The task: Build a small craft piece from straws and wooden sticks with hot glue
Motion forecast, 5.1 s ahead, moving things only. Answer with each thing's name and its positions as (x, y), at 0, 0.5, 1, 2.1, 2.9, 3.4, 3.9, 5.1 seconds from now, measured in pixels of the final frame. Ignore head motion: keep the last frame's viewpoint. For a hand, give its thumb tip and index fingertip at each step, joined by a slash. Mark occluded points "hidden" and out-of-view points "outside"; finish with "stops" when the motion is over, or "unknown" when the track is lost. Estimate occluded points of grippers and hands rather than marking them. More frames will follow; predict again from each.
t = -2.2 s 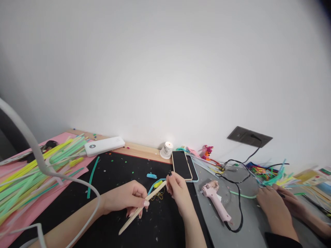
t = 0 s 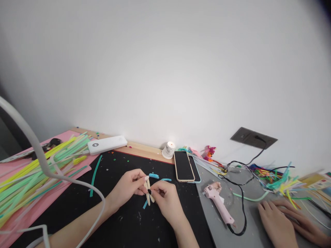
cream pipe cleaner: (148, 189) (149, 188) (147, 178) (152, 183) (154, 179) stops
left hand: (151, 176)/(147, 183) (149, 173)/(146, 179) (145, 171)/(144, 175) (148, 180)/(151, 186) (150, 181)/(154, 176) (150, 182)/(155, 182) (150, 178)/(149, 184) (150, 180)/(151, 182)
right hand: (154, 191)/(150, 197) (154, 189)/(148, 192) (155, 186)/(147, 180) (160, 185)/(153, 181) (161, 183)/(158, 176) (160, 181)/(157, 182) (160, 180)/(158, 182) (166, 174)/(162, 178)

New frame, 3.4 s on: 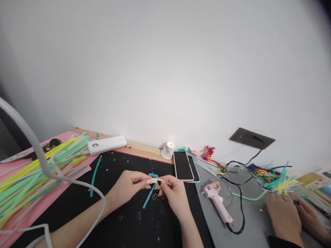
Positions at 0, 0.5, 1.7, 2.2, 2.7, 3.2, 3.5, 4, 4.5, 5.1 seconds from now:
cream pipe cleaner: (154, 181) (153, 179) (154, 179) (153, 175) (153, 175) (152, 183) (152, 177) (150, 173) stops
pink hot glue gun: (217, 200) (217, 200) (217, 200) (217, 200) (217, 200) (217, 200) (217, 200) (216, 192) (197, 182) (177, 186)
left hand: (150, 182)/(154, 182) (149, 177)/(149, 184) (149, 179)/(151, 182) (149, 174)/(150, 177) (149, 174)/(150, 177) (153, 183)/(154, 187) (150, 177)/(150, 183) (148, 174)/(149, 180) (146, 172)/(148, 173) (147, 174)/(146, 176)
right hand: (160, 181)/(157, 181) (160, 180)/(158, 181) (166, 174)/(161, 178) (167, 174)/(168, 184) (164, 175)/(165, 177) (157, 180)/(159, 187) (197, 181)/(198, 187) (218, 198)/(220, 199) (188, 182)/(187, 185) (169, 188)/(172, 196)

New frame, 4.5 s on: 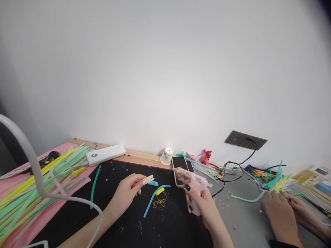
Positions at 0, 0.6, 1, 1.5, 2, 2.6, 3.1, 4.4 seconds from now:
pink hot glue gun: (194, 186) (176, 191) (175, 192) stops
right hand: (187, 186)/(186, 190) (168, 194)/(172, 203) (168, 196)/(170, 205) (166, 198)/(169, 208) (167, 198)/(170, 210) (168, 196)/(171, 209) (168, 195)/(172, 208) (165, 198)/(169, 209)

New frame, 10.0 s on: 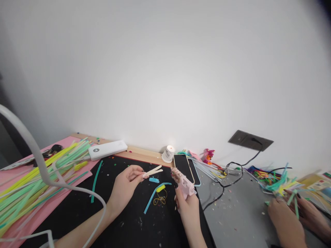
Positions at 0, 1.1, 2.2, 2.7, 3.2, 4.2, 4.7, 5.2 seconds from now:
cream pipe cleaner: (153, 172) (157, 176) (154, 193) (154, 194) (154, 196) (150, 204) stops
left hand: (146, 174)/(142, 171) (150, 177)/(148, 176) (154, 188)/(155, 198) (154, 186)/(153, 197) (153, 189)/(153, 200) (154, 192)/(150, 203) stops

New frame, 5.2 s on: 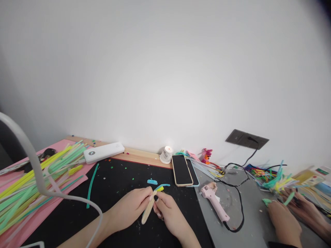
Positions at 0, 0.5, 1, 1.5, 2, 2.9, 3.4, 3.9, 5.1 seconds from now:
cream pipe cleaner: (148, 208) (149, 209) (150, 209) (150, 211) (150, 212) (153, 199) (152, 200) (154, 198) (156, 187)
left hand: (151, 195)/(147, 207) (151, 198)/(149, 208) (152, 195)/(148, 207) (152, 195)/(148, 208) (153, 197)/(147, 208) (152, 192)/(146, 203) (153, 194)/(148, 205) (154, 193)/(148, 204) (157, 194)/(156, 197)
right hand: (155, 199)/(157, 210) (155, 201)/(158, 210) (155, 198)/(158, 208) (155, 197)/(159, 208) (156, 197)/(159, 210) (157, 194)/(158, 206) (155, 196)/(153, 206) (157, 194)/(158, 205) (159, 190)/(158, 201)

